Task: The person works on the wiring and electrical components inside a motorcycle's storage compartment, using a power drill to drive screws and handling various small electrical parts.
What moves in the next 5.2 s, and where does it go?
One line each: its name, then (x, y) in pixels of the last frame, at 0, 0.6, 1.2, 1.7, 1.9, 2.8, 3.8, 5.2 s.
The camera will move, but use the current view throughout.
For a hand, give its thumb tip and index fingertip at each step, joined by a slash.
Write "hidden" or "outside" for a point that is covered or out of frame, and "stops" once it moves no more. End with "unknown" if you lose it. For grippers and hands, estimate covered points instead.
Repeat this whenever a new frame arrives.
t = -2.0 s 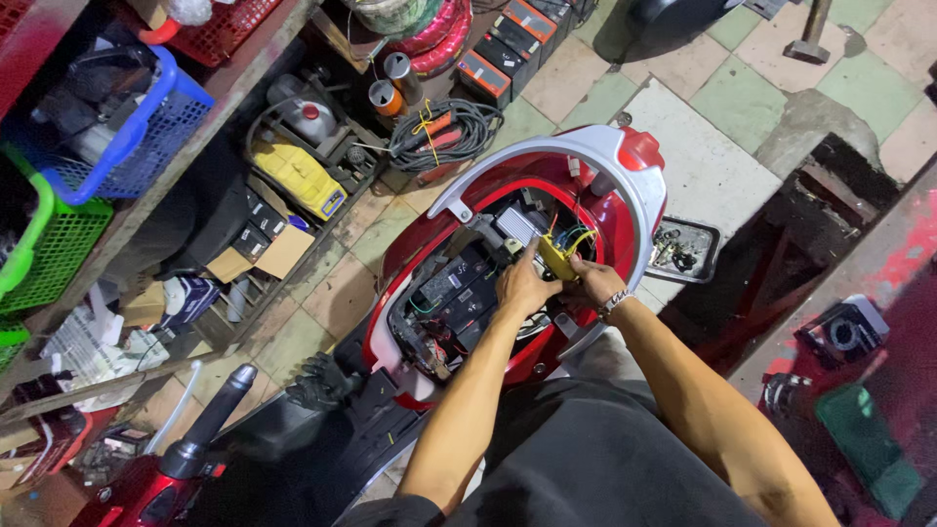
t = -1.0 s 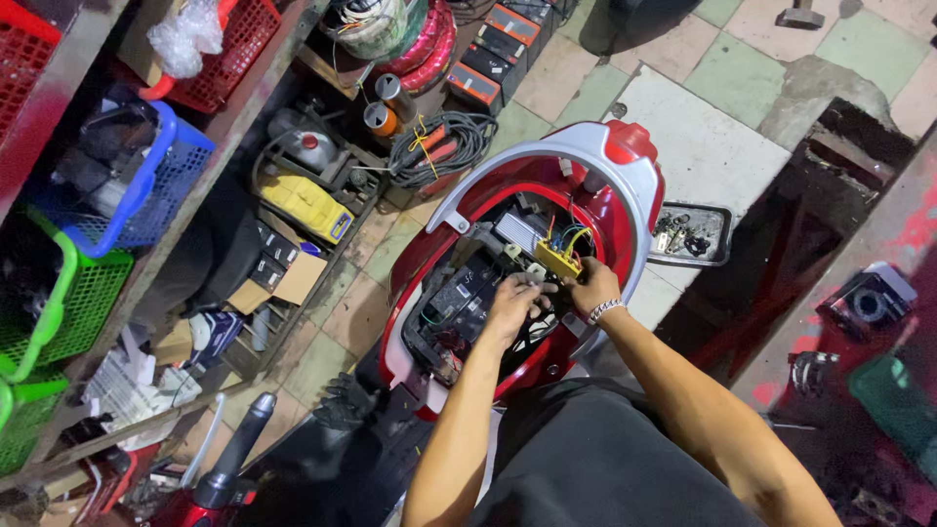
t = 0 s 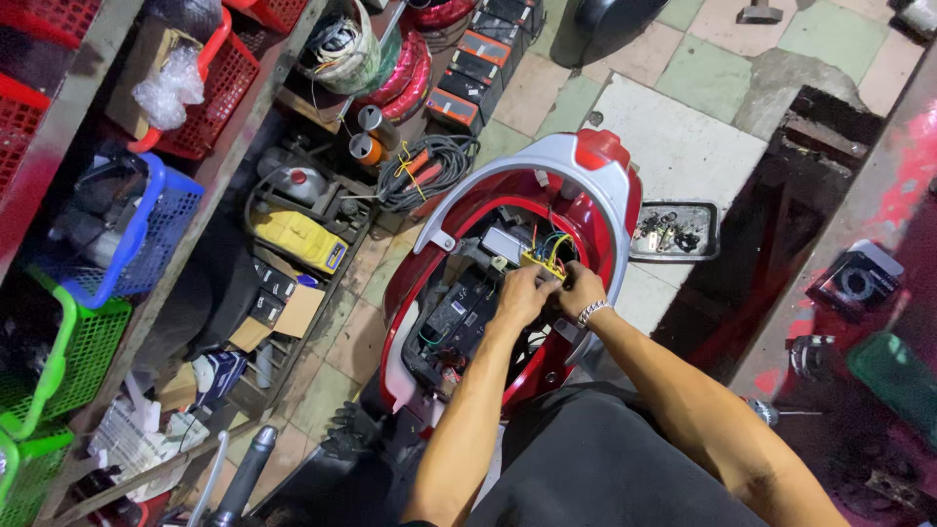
gray and red cordless drill: (760, 413) (760, 413) (760, 413) (760, 413) (760, 413) (760, 413) (760, 413) (722, 398)
left hand: (558, 283)/(549, 278) (548, 276)/(541, 280) (545, 270)/(537, 278) (547, 279)/(537, 281) (548, 282)/(534, 272) (515, 269)/(515, 263) (503, 257)/(508, 249) (517, 282)/(518, 266)
right hand: (554, 285)/(563, 274) (549, 286)/(561, 269) (548, 284)/(557, 269) (548, 284)/(557, 270) (547, 283)/(554, 269) (555, 272)/(564, 265) (548, 278)/(559, 268) (683, 408)/(734, 418)

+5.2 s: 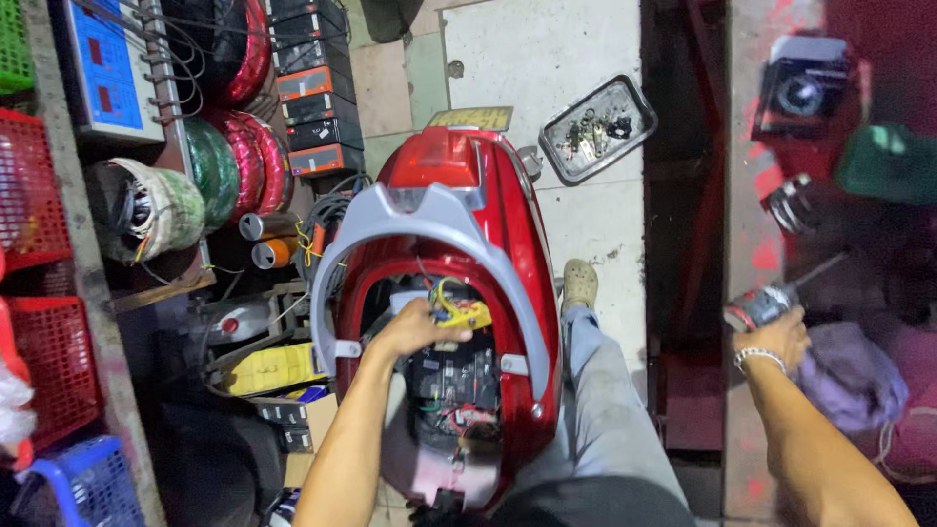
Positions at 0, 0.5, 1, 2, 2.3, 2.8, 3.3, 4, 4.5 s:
gray and red cordless drill: (761, 307) (750, 355) (582, 502) (519, 480) (518, 480) (501, 485) (506, 496) (512, 476) (515, 476)
right hand: (735, 323)/(797, 301) (724, 376)/(784, 352) (581, 510)/(589, 475) (551, 474)/(541, 424) (545, 467)/(540, 423) (536, 473)/(524, 422) (551, 466)/(537, 421) stops

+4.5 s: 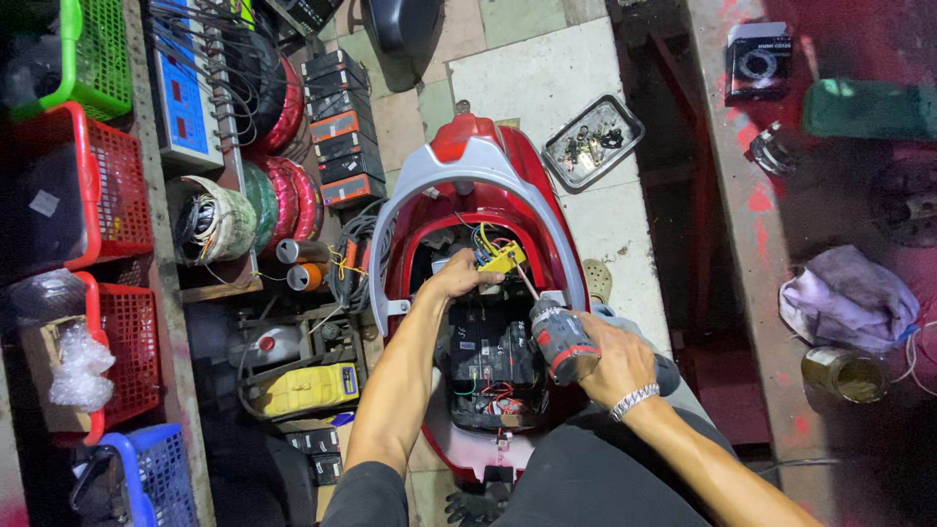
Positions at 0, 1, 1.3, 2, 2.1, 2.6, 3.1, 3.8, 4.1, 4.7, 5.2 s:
yellow plastic terminal cover: (502, 259) (502, 257) (498, 259) (502, 262) (505, 263) (513, 261) (491, 254) (451, 261) (441, 265) (433, 266) (456, 246)
gray and red cordless drill: (562, 340) (620, 356) (668, 339) (770, 363) (751, 364) (821, 403) (893, 486) (624, 402) (666, 282) (687, 142) outside
wired terminal block: hidden hidden hidden hidden hidden (514, 276) (493, 262) (467, 245) stops
left hand: (499, 280)/(499, 272) (499, 278)/(492, 270) (495, 280)/(489, 274) (505, 282)/(483, 265) (501, 276)/(462, 253) (513, 267)/(502, 263) (492, 256)/(478, 260) (437, 267)/(450, 273) (422, 272)/(437, 278) (416, 274)/(426, 269) (441, 261)/(446, 256)
right hand: (589, 356)/(571, 314) (565, 353)/(573, 291) (567, 352)/(579, 284) (570, 356)/(572, 305) (569, 358)/(571, 310) (563, 361)/(566, 315) (578, 368)/(577, 323) (631, 353)/(630, 305) (669, 306)/(686, 257) (700, 223)/(742, 196) (566, 210)/(570, 186)

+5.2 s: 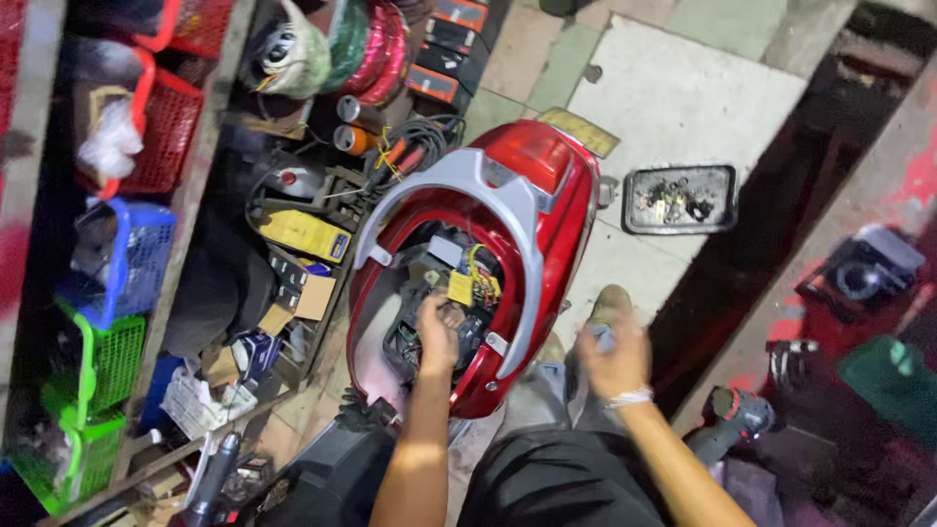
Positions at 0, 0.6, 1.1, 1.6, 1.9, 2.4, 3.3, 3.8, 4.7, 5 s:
yellow plastic terminal cover: (460, 288) (583, 325) (707, 205) outside outside outside hidden outside outside outside
left hand: (437, 298)/(445, 294) (524, 333)/(532, 333) (604, 228)/(613, 222) outside outside outside unknown
right hand: (581, 329)/(600, 304) (566, 313)/(570, 313) (681, 195)/(676, 208) outside outside outside unknown

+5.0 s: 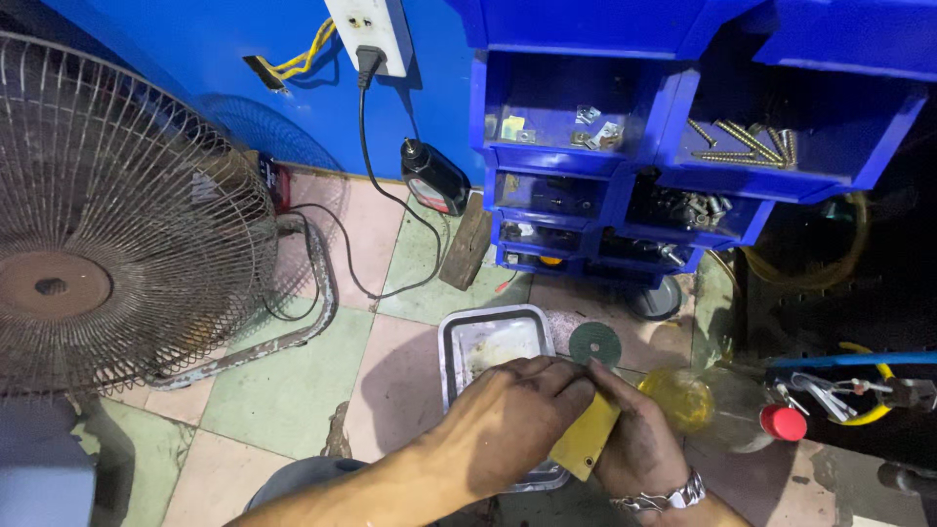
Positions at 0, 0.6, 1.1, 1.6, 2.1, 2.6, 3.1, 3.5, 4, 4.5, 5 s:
yellow plastic terminal cover: (586, 435) (605, 454) (618, 475) (648, 471) (661, 473) (632, 467) (637, 460) (643, 450) (647, 437) (640, 419) (635, 413)
small dark screw: hidden hidden hidden hidden hidden hidden (593, 413) (592, 409) (595, 406) (589, 399) (585, 395)
left hand: (557, 428)/(588, 395) (566, 446)/(584, 423) (565, 455)/(586, 429) (579, 455)/(589, 416) (591, 450)/(592, 425) (584, 453)/(601, 429) (592, 435)/(607, 414) (591, 430)/(600, 406) (602, 431)/(595, 413) (592, 424)/(587, 402) (585, 419)/(582, 393)
right hand: (599, 370)/(571, 372) (621, 389)/(598, 384) (631, 401)/(601, 391) (651, 411)/(625, 388) (664, 430)/(656, 386) (644, 405)/(615, 393) (611, 419)/(593, 398) (609, 416)/(602, 391) (609, 408)/(605, 381) (602, 392)/(602, 368) (600, 381)/(597, 368)

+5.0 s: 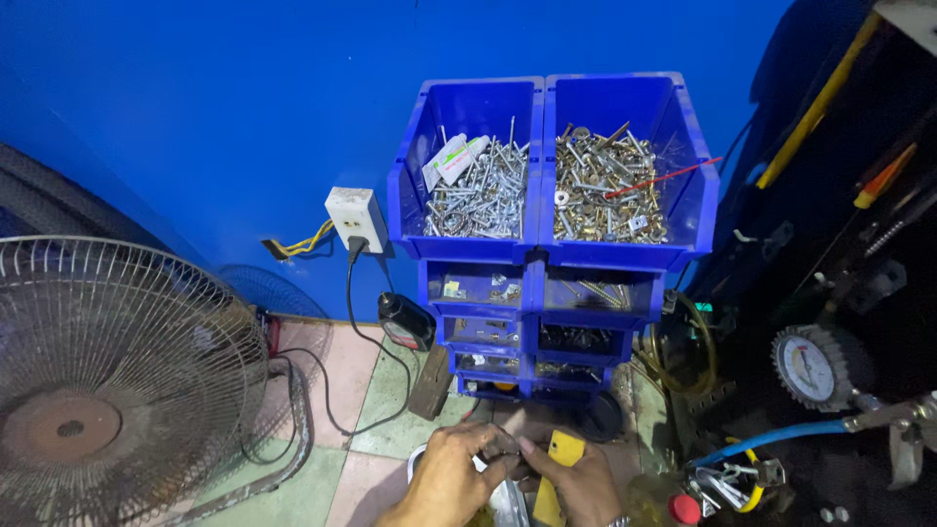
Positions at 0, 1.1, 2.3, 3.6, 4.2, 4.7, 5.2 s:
yellow plastic terminal cover: (558, 474) (545, 506) (545, 489) (539, 486) (553, 383) (566, 477) (568, 484)
left hand: (508, 468)/(505, 446) (509, 483)/(504, 452) (487, 302)/(498, 286) (501, 315)/(498, 304) (478, 409)/(478, 424) (502, 459)/(499, 446) (497, 464)/(501, 442)
right hand: (527, 447)/(527, 439) (546, 444)/(526, 449) (527, 455)/(510, 452) (521, 454)/(502, 451) (556, 358)/(545, 352) (538, 446)/(528, 446) (533, 468)/(528, 455)

